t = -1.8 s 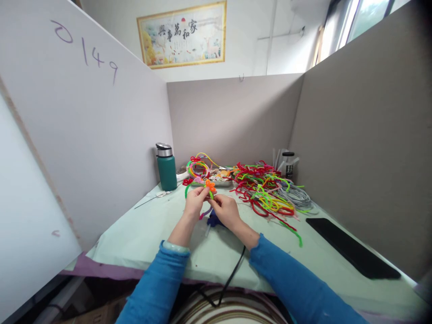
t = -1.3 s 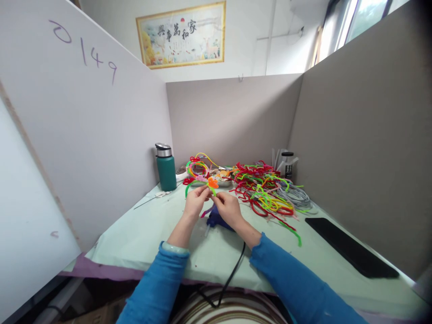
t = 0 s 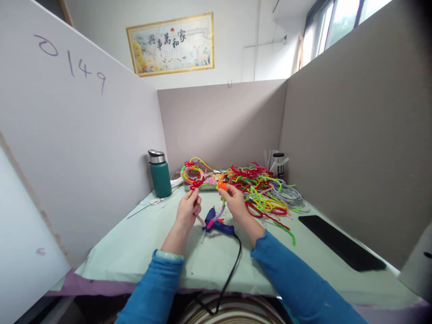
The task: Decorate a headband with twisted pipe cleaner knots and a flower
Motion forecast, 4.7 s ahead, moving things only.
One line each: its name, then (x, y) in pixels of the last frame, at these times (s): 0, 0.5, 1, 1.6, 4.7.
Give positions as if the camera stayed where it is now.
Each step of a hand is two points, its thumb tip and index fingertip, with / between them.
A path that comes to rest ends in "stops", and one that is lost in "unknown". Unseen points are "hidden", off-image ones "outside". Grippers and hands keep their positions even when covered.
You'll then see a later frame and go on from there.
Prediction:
pipe cleaner headband with knots and flower: (210, 187) (204, 185) (212, 178) (214, 177) (199, 177)
left hand: (200, 189)/(197, 196) (193, 187)/(192, 195) (195, 187)/(196, 187) (205, 192)/(205, 194) (193, 190)/(195, 194)

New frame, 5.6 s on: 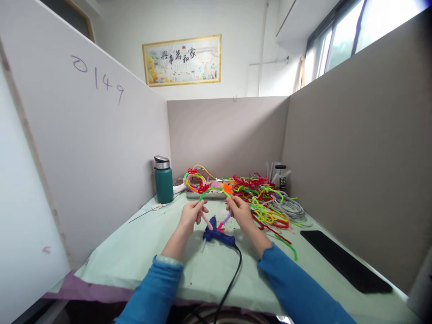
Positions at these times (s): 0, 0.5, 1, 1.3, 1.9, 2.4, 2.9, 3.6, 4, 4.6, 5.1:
pipe cleaner headband with knots and flower: (216, 190) (217, 193) (221, 196) (221, 197) (218, 193) (215, 197) (216, 199) (217, 197) (210, 193) (212, 185) (214, 186)

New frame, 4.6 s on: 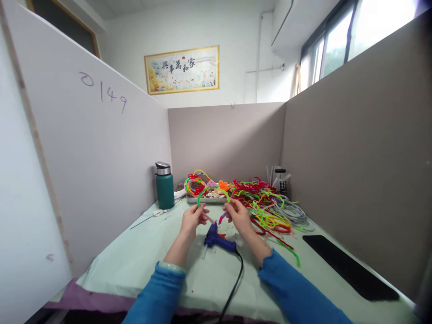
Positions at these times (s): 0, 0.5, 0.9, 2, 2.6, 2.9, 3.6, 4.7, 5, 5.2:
left hand: (206, 204)/(207, 206) (210, 209)/(210, 211) (207, 208)/(208, 210) (214, 212)/(215, 216) (214, 212)/(215, 216) (216, 216)/(214, 215) (210, 208)/(211, 213) stops
right hand: (227, 204)/(226, 204) (225, 207)/(224, 212) (222, 210)/(223, 214) (221, 210)/(220, 209) (220, 211)/(221, 212) (221, 210)/(221, 211) (226, 205)/(227, 212) (228, 204)/(228, 210) stops

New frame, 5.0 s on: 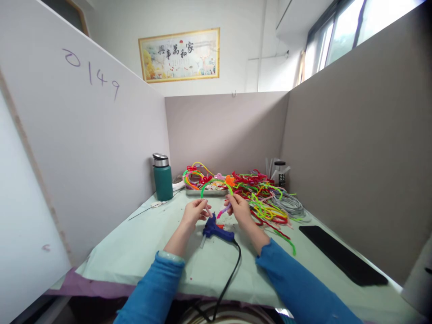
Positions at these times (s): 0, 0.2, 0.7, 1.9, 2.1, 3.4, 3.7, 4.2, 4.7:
pipe cleaner headband with knots and flower: (217, 182) (214, 182) (227, 178) stops
blue hot glue gun: (216, 230) (216, 230) (216, 230) (216, 230) (216, 230) (216, 230) (217, 229) (183, 216) (147, 213)
left hand: (209, 200)/(209, 205) (207, 199)/(208, 204) (207, 209)/(210, 211) (204, 215)/(206, 212) (204, 211)/(204, 213) (206, 204)/(206, 214) (218, 234)/(224, 232) (193, 223)/(200, 219) (157, 217)/(165, 215)
right hand: (229, 195)/(227, 201) (227, 194)/(226, 201) (237, 190)/(235, 196) stops

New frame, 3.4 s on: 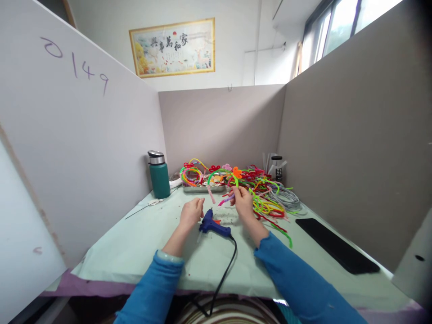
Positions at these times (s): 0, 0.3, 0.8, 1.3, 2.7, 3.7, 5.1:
pipe cleaner headband with knots and flower: (223, 175) (224, 174) (224, 176) (224, 176) (222, 176) (213, 182) (215, 185)
blue hot glue gun: (212, 225) (214, 225) (181, 213) (143, 212) (142, 215) stops
left hand: (203, 200)/(203, 211) (215, 230)/(222, 228) (191, 220)/(198, 216) (155, 216)/(162, 212) (181, 206)/(181, 211) (206, 198)/(207, 202) (205, 200)/(206, 205)
right hand: (234, 186)/(232, 192) (234, 186)/(233, 192) (234, 187)/(232, 191) (233, 187)/(232, 193) (232, 187)/(231, 193) (224, 199)/(224, 204) (226, 202)/(224, 208)

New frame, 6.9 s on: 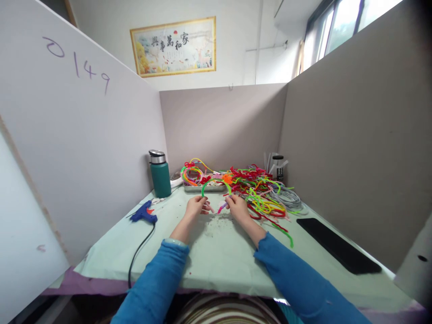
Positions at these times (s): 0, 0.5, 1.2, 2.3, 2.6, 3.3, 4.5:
left hand: (208, 197)/(209, 200) (214, 205)/(214, 207) (213, 203)/(212, 206) (222, 208)/(219, 209) (221, 208)/(218, 208) (208, 194)/(208, 198) (209, 198)/(208, 201)
right hand: (228, 198)/(226, 203) (228, 195)/(226, 200) (226, 195)/(226, 201) (226, 194)/(226, 200) (226, 193)/(227, 199) (229, 191)/(228, 193) (231, 192)/(230, 194)

